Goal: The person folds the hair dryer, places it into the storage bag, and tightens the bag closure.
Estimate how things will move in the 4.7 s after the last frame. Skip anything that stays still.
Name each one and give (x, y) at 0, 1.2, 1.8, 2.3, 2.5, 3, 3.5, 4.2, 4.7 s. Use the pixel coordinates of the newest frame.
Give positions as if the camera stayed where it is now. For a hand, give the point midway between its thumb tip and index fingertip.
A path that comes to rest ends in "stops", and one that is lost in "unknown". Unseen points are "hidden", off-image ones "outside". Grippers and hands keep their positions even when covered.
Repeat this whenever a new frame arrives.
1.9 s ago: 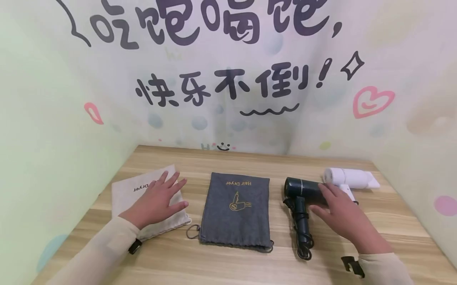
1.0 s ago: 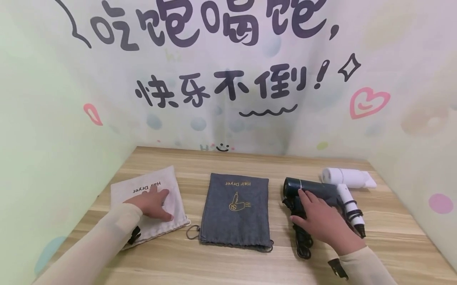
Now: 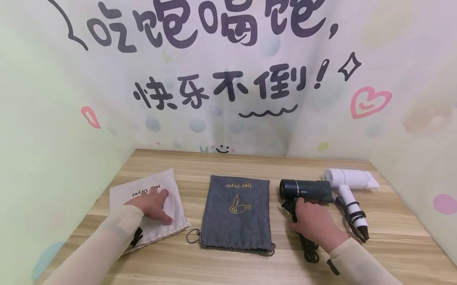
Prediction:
dark green folding hair dryer: (297, 194) (294, 194) (293, 184) (285, 167) (280, 166) (276, 176) (272, 177) (268, 178) (269, 179)
right hand: (296, 214) (295, 216) (301, 208) (306, 184) (305, 181) (302, 184) (297, 187) stops

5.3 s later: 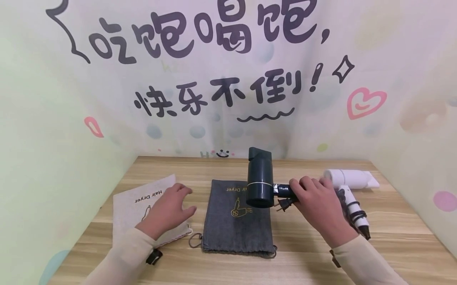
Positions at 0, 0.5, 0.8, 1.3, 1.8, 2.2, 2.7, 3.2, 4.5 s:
dark green folding hair dryer: (265, 184) (261, 183) (257, 183) (252, 185) (250, 186) (250, 187) (251, 186) (250, 187) (249, 190)
left hand: (193, 200) (234, 195) (251, 195) (255, 194) (254, 194) (255, 193) (255, 193) (253, 195) (251, 198)
right hand: (292, 191) (288, 192) (283, 192) (277, 194) (274, 196) stops

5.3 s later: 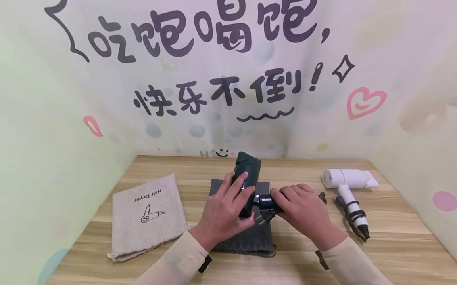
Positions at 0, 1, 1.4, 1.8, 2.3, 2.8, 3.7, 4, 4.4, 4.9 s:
dark green folding hair dryer: (249, 190) (249, 193) (253, 196) (253, 196) (252, 198) (248, 197) (247, 200) (248, 202) (250, 203) (252, 206)
left hand: (252, 199) (250, 202) (251, 206) (251, 206) (250, 210) (243, 209) (242, 215) (242, 218) (243, 220) (245, 222)
right hand: (274, 199) (271, 202) (270, 207) (270, 208) (269, 212) (263, 208) (260, 210) (260, 212) stops

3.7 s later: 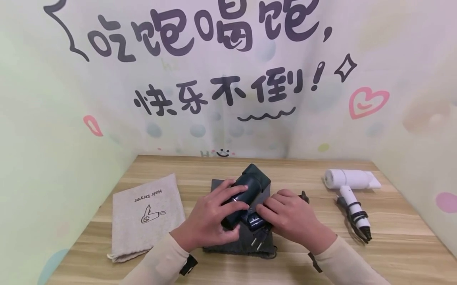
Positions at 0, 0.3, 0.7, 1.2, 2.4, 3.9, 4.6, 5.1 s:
dark green folding hair dryer: (248, 201) (248, 203) (251, 205) (253, 207) (252, 210) (250, 212) (248, 211) (251, 206)
left hand: (242, 216) (242, 219) (244, 222) (245, 223) (245, 228) (242, 227) (240, 225) (239, 220)
right hand: (261, 211) (261, 213) (261, 214) (263, 215) (260, 218) (261, 223) (261, 221) (259, 219)

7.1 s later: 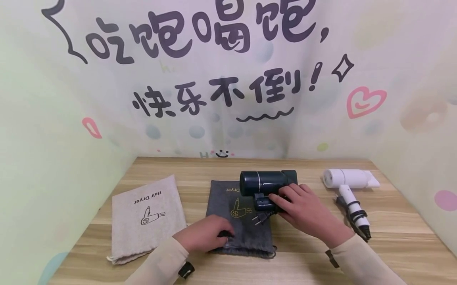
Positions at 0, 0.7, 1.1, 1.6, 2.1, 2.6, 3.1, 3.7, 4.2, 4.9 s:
dark green folding hair dryer: (268, 189) (268, 189) (268, 190) (266, 193) (263, 202) (258, 213) (257, 216) (258, 214) (262, 211) (265, 209)
dark gray drawstring storage bag: (239, 216) (239, 213) (237, 206) (234, 195) (233, 192) (235, 190) stops
left hand: (230, 236) (232, 220) (230, 214) (231, 200) (232, 198) (233, 196) (234, 197) (236, 198) (237, 198) (240, 202)
right hand: (273, 204) (273, 205) (273, 206) (270, 209) (266, 220) (261, 231) (258, 233) (257, 232) (259, 228) (259, 221)

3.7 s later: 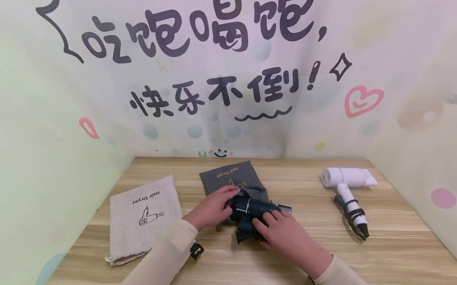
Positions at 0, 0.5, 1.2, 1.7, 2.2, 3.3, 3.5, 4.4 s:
dark green folding hair dryer: (257, 214) (261, 210) (264, 208) (265, 206) (266, 205) (263, 210) stops
left hand: (235, 197) (235, 198) (238, 202) (239, 204) (242, 204) (243, 215) stops
right hand: (256, 231) (258, 227) (258, 220) (258, 217) (256, 214) (269, 199) (269, 196) (263, 197)

